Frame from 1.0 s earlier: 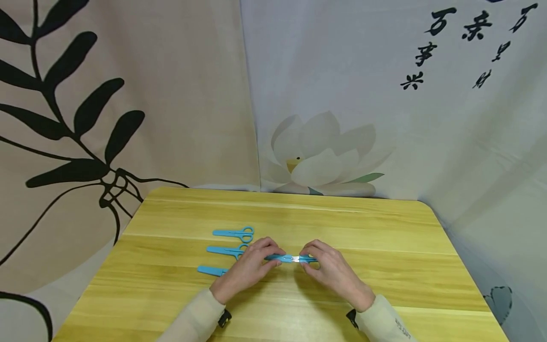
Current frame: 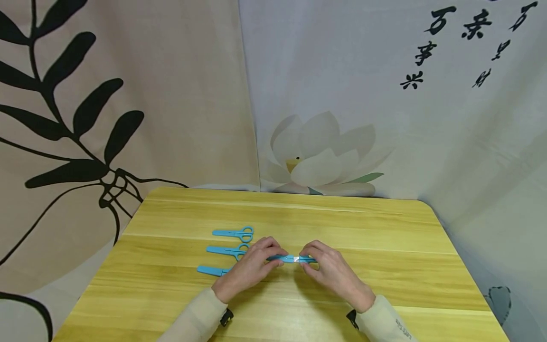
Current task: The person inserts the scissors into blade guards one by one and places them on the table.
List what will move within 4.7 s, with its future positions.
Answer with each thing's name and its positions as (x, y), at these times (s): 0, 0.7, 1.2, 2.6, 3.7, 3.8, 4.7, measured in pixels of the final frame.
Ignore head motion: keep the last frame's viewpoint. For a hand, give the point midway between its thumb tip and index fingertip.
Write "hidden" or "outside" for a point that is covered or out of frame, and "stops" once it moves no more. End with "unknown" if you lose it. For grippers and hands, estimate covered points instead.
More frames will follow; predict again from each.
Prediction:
blue-handled scissors: (299, 259) (298, 259) (297, 259) (294, 260) (291, 257) (290, 257) (284, 262)
right hand: (297, 262) (295, 262) (295, 262) (292, 262) (290, 258) (290, 258) (283, 264)

